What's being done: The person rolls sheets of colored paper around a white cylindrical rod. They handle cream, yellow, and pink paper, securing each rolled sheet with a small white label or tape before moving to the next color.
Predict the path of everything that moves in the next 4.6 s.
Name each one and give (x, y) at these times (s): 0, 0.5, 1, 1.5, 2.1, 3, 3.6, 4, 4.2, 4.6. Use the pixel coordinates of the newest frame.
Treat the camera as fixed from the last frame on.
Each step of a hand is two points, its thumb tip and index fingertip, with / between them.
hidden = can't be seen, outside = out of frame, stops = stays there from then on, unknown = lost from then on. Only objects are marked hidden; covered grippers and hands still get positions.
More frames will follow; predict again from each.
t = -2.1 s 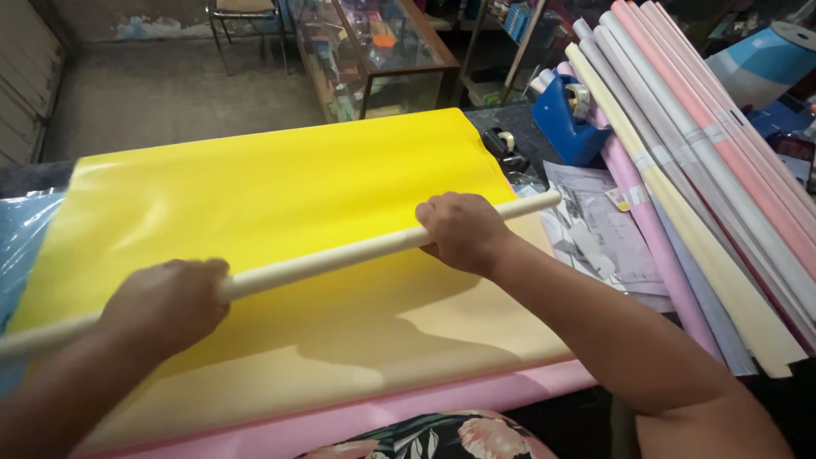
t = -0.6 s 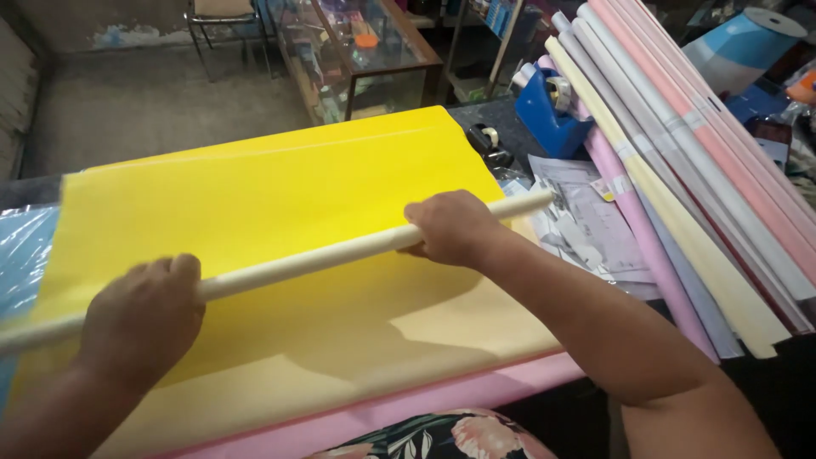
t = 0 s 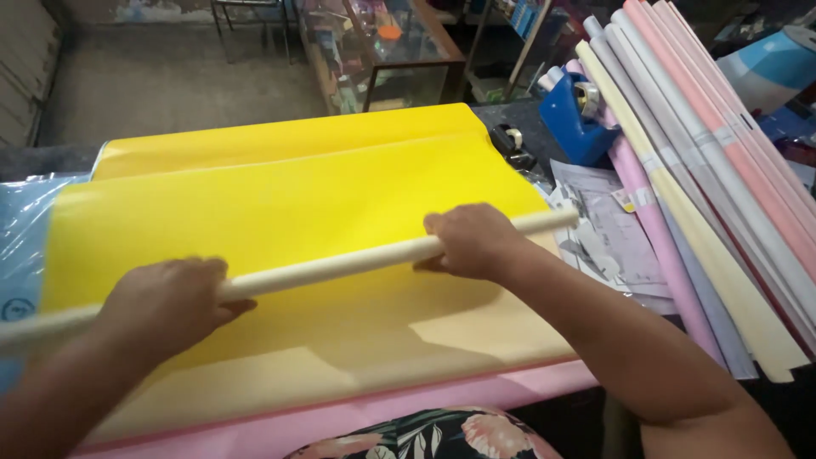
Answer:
lemon-yellow paper sheet with cream back, rolled into a tube: (331, 266) (338, 279) (337, 281) (347, 260) (347, 266) (354, 266) (357, 261) (360, 260) (363, 261) (343, 271)
left hand: (249, 307)/(209, 298) (270, 341)/(235, 338) (251, 338)/(226, 328) (229, 283)/(206, 283) (224, 290)/(208, 282) (237, 306)/(206, 297) (240, 312)/(208, 308) (244, 305)/(211, 296) (254, 300)/(243, 283) (228, 329)/(198, 335)
right hand: (418, 267)/(441, 244) (436, 243)/(447, 237) (436, 257)/(447, 242) (436, 253)/(460, 242) (435, 273)/(453, 248) (432, 257)/(455, 248) (425, 252)/(450, 240) (438, 246)/(459, 236) (434, 252)/(461, 233) (446, 245)/(459, 239)

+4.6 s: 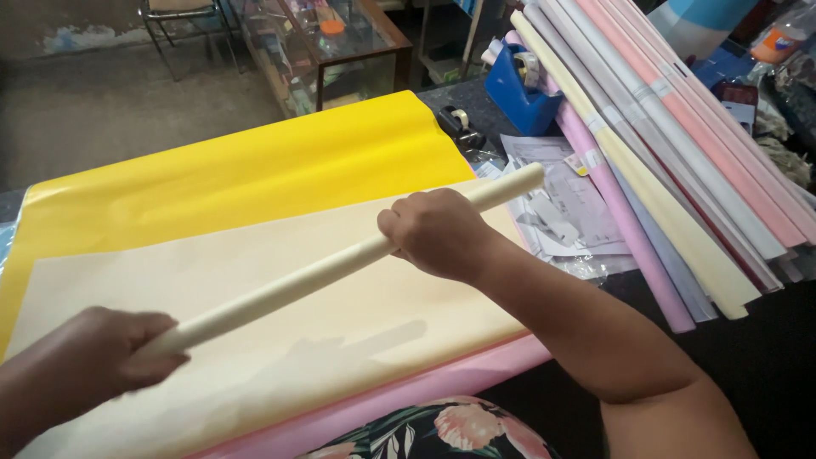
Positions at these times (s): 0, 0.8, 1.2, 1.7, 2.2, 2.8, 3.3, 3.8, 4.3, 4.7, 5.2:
lemon-yellow paper sheet with cream back, rolled into a tube: (291, 283) (290, 268) (263, 255) (288, 267) (342, 269) (363, 265) (369, 262) (379, 243) (306, 215) (308, 233) (313, 245)
small white paper strip: hidden hidden hidden (551, 215) (405, 260) (386, 270) (370, 262) (380, 243) (310, 216) (310, 235) (315, 246)
left hand: (179, 362)/(145, 374) (243, 320)/(224, 315) (234, 305)/(206, 304) (291, 295)/(262, 284) (336, 271)/(342, 209) (364, 295)/(360, 258) (362, 294)/(370, 289) (376, 273)/(375, 264) (296, 242)/(300, 248) (290, 261)/(299, 262) (295, 272)/(301, 273)
right hand: (395, 239)/(405, 232) (502, 122)/(529, 125) (557, 214)/(569, 203) (561, 223)/(567, 228) (409, 264)/(420, 278) (388, 280)/(396, 280) (380, 267)/(382, 259) (385, 256)/(388, 231) (484, 114)/(484, 116) (475, 133)/(474, 127) (488, 143)/(478, 129)

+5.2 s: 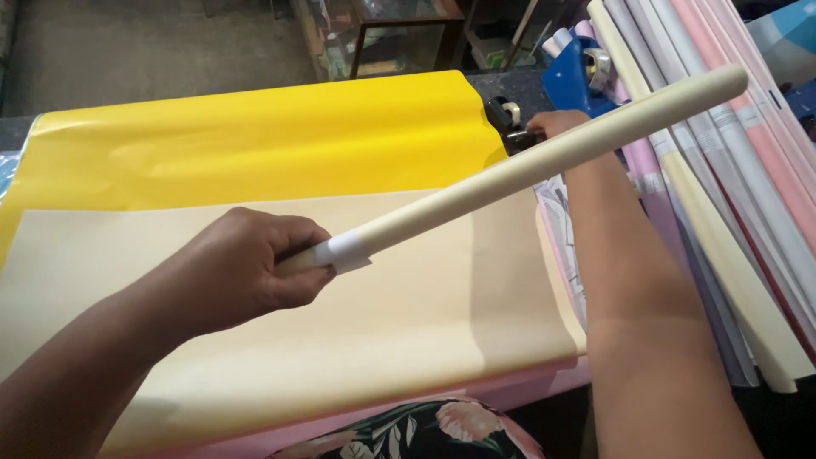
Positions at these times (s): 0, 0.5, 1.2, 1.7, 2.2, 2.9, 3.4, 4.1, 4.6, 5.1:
lemon-yellow paper sheet with cream back, rolled into a tube: (344, 250) (349, 254) (351, 232) (350, 217) (361, 217) (390, 283) (411, 320) (683, 355) (645, 239) (624, 234)
small white paper strip: (347, 252) (349, 257) (350, 236) (352, 221) (363, 216) (390, 282) (406, 319) (602, 297) (620, 208) (606, 209)
left hand: (320, 281)/(327, 280) (317, 284)/(322, 291) (324, 269)/(333, 273) (325, 247)/(333, 251) (347, 247)/(353, 241) (374, 301)/(399, 322) (410, 330)/(375, 369) (134, 236)/(150, 199) (121, 379)/(118, 340) (164, 398)/(171, 356)
right hand: (541, 147)/(531, 129) (537, 149)/(549, 148) (536, 127)/(547, 125) (490, 173)/(491, 167) (380, 232)/(384, 226) (407, 213)/(424, 226) (432, 313)/(416, 289) (597, 316)/(604, 275) (617, 230)/(635, 214) (609, 230)/(621, 219)

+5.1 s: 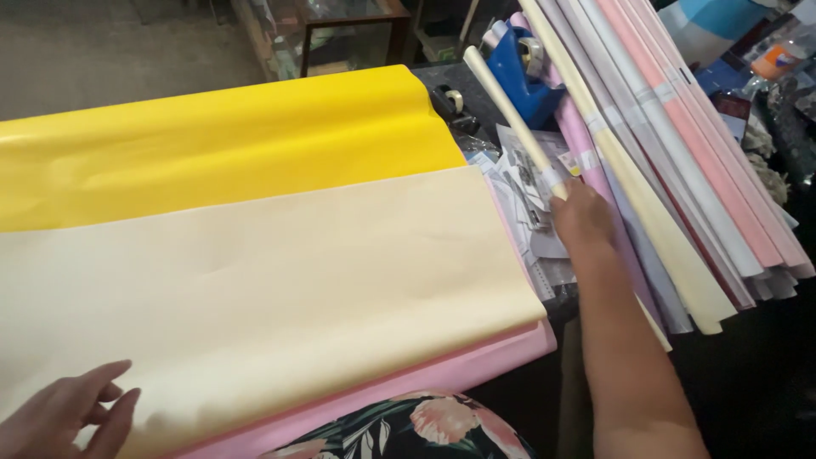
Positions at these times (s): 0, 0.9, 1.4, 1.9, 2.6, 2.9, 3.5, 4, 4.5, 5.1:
lemon-yellow paper sheet with cream back, rolled into a tube: (556, 186) outside (744, 104) (686, 29) hidden hidden hidden hidden hidden hidden
golden-yellow paper sheet with cream back: (249, 227) (249, 227) (249, 227) (255, 257) (266, 267) (264, 256) (281, 247) (283, 249) (275, 254) (280, 255)
small white paper strip: (551, 180) (771, 108) (701, 96) hidden hidden hidden hidden hidden hidden hidden
left hand: (131, 402)/(135, 360) (216, 428)/(208, 386) (274, 420)/(212, 365) (310, 398)/(274, 361) (183, 425)/(198, 417) (39, 457)/(28, 445) outside outside outside outside
right hand: (556, 198)/(566, 188) (790, 156)/(793, 141) (721, 136)/(722, 119) unknown

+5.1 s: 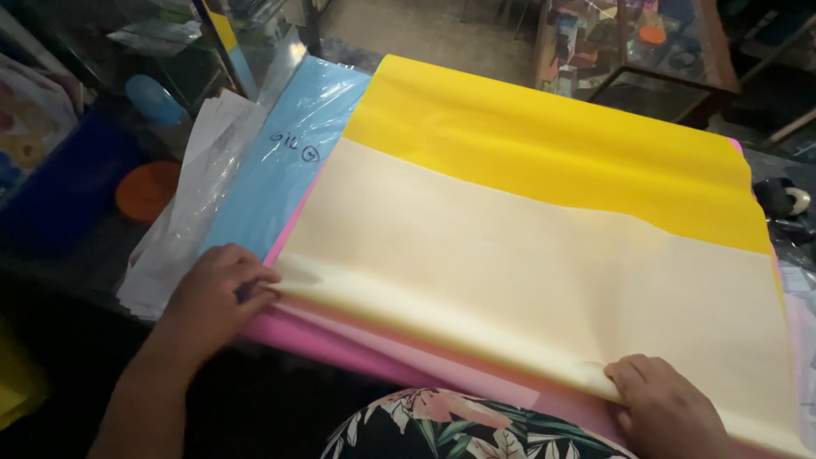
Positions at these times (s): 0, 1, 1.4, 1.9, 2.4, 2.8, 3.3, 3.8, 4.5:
golden-yellow paper sheet with cream back: (529, 242) (531, 239) (529, 233) (528, 226) (526, 215) (530, 217) (520, 207) (524, 203) (531, 200)
left hand: (274, 295)/(280, 282) (415, 293)/(418, 298) (400, 308)/(409, 303) (435, 276)/(447, 276) (436, 274)/(446, 277) (435, 262)/(449, 264) (434, 257)/(445, 259) (435, 257)/(445, 249) (438, 242)/(448, 237)
right hand: (625, 408)/(610, 372) (587, 382)/(575, 356) (568, 375)/(570, 333) (564, 361)/(587, 342) (585, 344)/(595, 315) (581, 350)/(598, 328) (589, 321)/(610, 312) (596, 319)/(611, 301) (590, 324)/(608, 309)

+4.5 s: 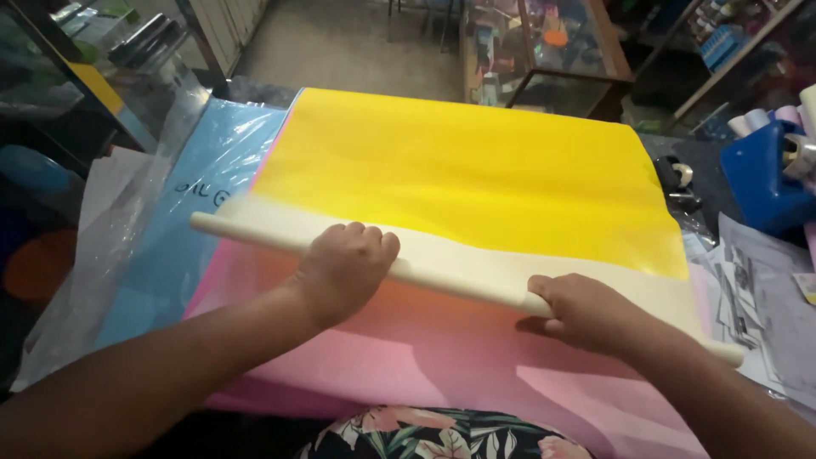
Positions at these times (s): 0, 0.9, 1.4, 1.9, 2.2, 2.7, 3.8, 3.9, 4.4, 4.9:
golden-yellow paper sheet with cream back: (459, 210) (451, 201) (453, 197) (444, 198) (442, 197) (437, 195) (445, 195) (447, 192) (458, 198) (459, 211)
left hand: (370, 268)/(377, 262) (371, 271)/(380, 255) (369, 261)/(376, 254) (367, 263)/(364, 262) (369, 262)/(366, 265) (366, 272)/(371, 254) (375, 255)/(375, 244) (378, 252)/(378, 241) (388, 244)/(393, 227) (415, 270)/(399, 247)
right hand: (525, 323)/(539, 305) (526, 302)/(552, 284) (530, 297)/(554, 280) (531, 280)/(558, 275) (543, 276)/(560, 271) (538, 281)/(555, 260) (534, 275)/(551, 256) (531, 277)/(555, 259) (527, 286)/(556, 272) (535, 271)/(565, 259)

